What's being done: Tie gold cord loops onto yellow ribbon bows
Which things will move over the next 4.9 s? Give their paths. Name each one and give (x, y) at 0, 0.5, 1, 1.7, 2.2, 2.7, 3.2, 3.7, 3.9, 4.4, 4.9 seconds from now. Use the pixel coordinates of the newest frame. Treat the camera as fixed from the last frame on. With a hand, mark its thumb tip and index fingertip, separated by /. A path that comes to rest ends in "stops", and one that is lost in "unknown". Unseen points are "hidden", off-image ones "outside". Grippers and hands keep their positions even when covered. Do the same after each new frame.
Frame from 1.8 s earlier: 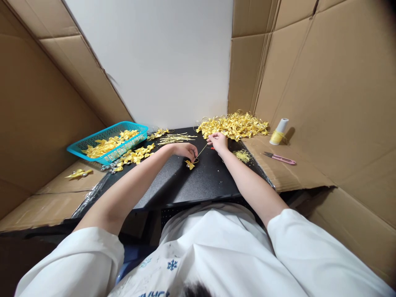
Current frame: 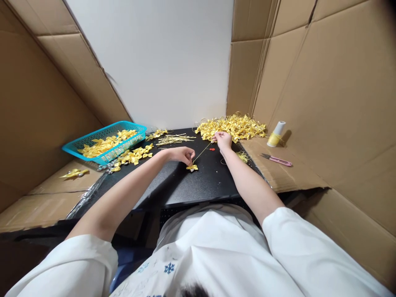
yellow ribbon bow: (192, 167) (201, 169) (205, 171) (205, 169) (206, 168) (206, 168) (206, 168) (203, 168) (201, 168) (198, 172) (198, 159)
pink thread snips: (277, 160) (277, 160) (276, 158) (212, 165) (209, 163) (240, 146) (264, 153) (267, 157) stops
left hand: (192, 168)/(191, 160) (201, 168)/(199, 167) (200, 171)/(202, 169) (201, 173)/(204, 168) (201, 173)/(204, 167) (191, 155)/(192, 150) (201, 164)/(197, 167) (205, 164)/(201, 166) (196, 160)/(197, 164) (188, 155)/(189, 160) (192, 156)/(190, 164)
right hand: (215, 133)/(215, 134) (215, 142)/(217, 142) (276, 158)/(280, 160) (212, 163)/(219, 169) (208, 161)/(216, 165) (240, 145)/(245, 149) (260, 149)/(265, 150) (206, 165)/(209, 168) (206, 165)/(209, 170) (193, 169)/(198, 167) (195, 156)/(198, 162)

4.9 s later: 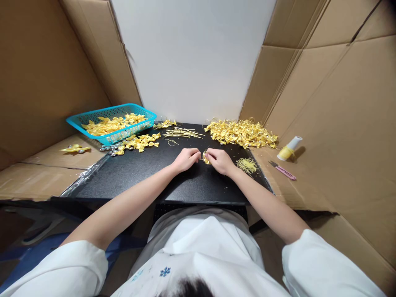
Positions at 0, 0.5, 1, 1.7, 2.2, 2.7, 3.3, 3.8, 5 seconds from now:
left hand: (202, 154)/(198, 162) (212, 159)/(208, 163) (208, 155)/(206, 157) (203, 159)/(198, 163) (201, 159)/(196, 163) (203, 162)/(197, 166) (202, 161)/(198, 164) (207, 163)/(203, 154) (209, 161)/(206, 154)
right hand: (205, 155)/(206, 161) (208, 152)/(204, 155) (207, 154)/(203, 151) (205, 157)/(206, 157) (204, 157)/(209, 159) (205, 163)/(208, 164) (207, 157)/(211, 161) (206, 157)/(210, 161) (213, 158)/(212, 158)

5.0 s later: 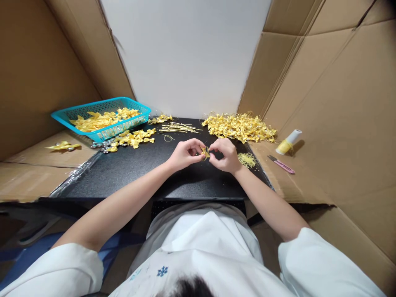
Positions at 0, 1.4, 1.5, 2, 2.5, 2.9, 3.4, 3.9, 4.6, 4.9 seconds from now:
yellow ribbon bow: (206, 153) (205, 153) (205, 153) (207, 154) (204, 153) (206, 154) (206, 153) (205, 153) (202, 157) (202, 161)
right hand: (211, 153)/(210, 154) (207, 152)/(208, 155) (208, 151)/(209, 155) (208, 150)/(208, 154) (205, 156)/(206, 155) (207, 148)/(208, 153) (209, 150)/(207, 148) (206, 154)/(208, 156) (209, 151)/(210, 157) (203, 158)/(208, 162)

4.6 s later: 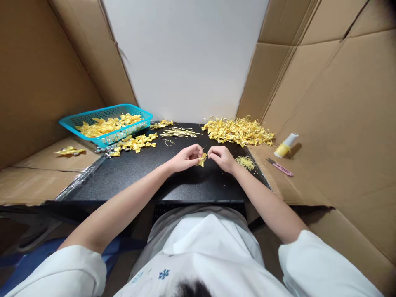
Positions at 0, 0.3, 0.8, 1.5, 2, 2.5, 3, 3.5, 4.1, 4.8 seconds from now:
yellow ribbon bow: (202, 160) (202, 164) (201, 160) (202, 153) (203, 153) (201, 154) (204, 153) (217, 173) (227, 186) (228, 191)
pink thread snips: (280, 167) (280, 167) (280, 167) (280, 167) (280, 167) (280, 167) (280, 167) (277, 165) (256, 187) (248, 189)
left hand: (205, 162)/(201, 157) (203, 164)/(202, 160) (204, 160)/(199, 157) (201, 153)/(198, 159) (200, 151)/(199, 158) (198, 150)/(196, 159) (203, 152)/(200, 155) (217, 172)/(217, 173) (228, 188)/(228, 181) (227, 192)/(228, 184)
right hand: (209, 155)/(210, 160) (204, 162)/(209, 165) (204, 157)/(208, 162) (205, 154)/(206, 159) (206, 151)/(208, 157) (203, 151)/(204, 158) (204, 151)/(207, 158) (274, 166)/(278, 167) (253, 192)/(253, 187) (244, 194)/(244, 189)

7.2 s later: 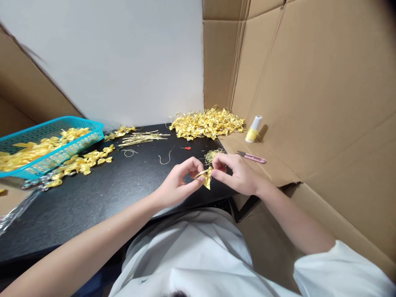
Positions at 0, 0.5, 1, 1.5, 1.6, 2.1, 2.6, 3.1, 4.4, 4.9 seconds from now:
yellow ribbon bow: (207, 177) (203, 177) (201, 182) (200, 183) (200, 183) (196, 183) (197, 184) (210, 179) (218, 167) (218, 168)
pink thread snips: (252, 157) (252, 157) (252, 157) (252, 157) (252, 157) (252, 157) (247, 157) (249, 150) (229, 164) (229, 164)
left hand: (207, 177)/(200, 177) (201, 180)/(198, 180) (201, 184)/(200, 185) (200, 183)/(195, 185) (199, 184)/(196, 186) (197, 182)/(193, 184) (196, 185)/(201, 179) (210, 181)/(211, 184) (218, 166)/(217, 166) (218, 167)/(218, 168)
right hand: (209, 172)/(215, 175) (207, 173)/(207, 183) (206, 177)/(209, 185) (205, 180)/(208, 187) (206, 180)/(207, 187) (203, 179)/(208, 185) (239, 157)/(242, 151) (248, 151)/(246, 151) (228, 165)/(225, 164) (229, 165)/(226, 165)

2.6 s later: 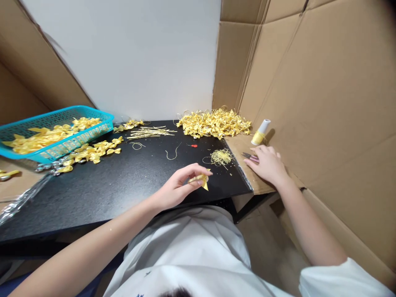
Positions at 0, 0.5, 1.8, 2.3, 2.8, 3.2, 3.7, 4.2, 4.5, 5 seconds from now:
yellow ribbon bow: (204, 181) (217, 177) (224, 166) (224, 168) (224, 167) (220, 163) (193, 160) (172, 154) (173, 154) (173, 151)
pink thread snips: (252, 158) (255, 152) (236, 164) (236, 164) (235, 164) (252, 158) (257, 163) stops
left hand: (203, 181)/(208, 176) (217, 179)/(217, 182) (224, 165)/(223, 165) (224, 166)/(224, 167) (225, 167)/(223, 167) (222, 164)/(217, 154) (191, 161)/(189, 156) (173, 156)/(170, 153) (174, 158)/(173, 153) (174, 155)/(173, 156)
right hand: (245, 159)/(248, 152) (253, 154)/(252, 154) (234, 165)/(231, 164) (235, 165)/(232, 165) (234, 164)/(232, 165) (249, 156)/(250, 157) (196, 153)/(197, 160) (170, 159)/(174, 150) (169, 161)/(175, 156) (177, 154)/(176, 157)

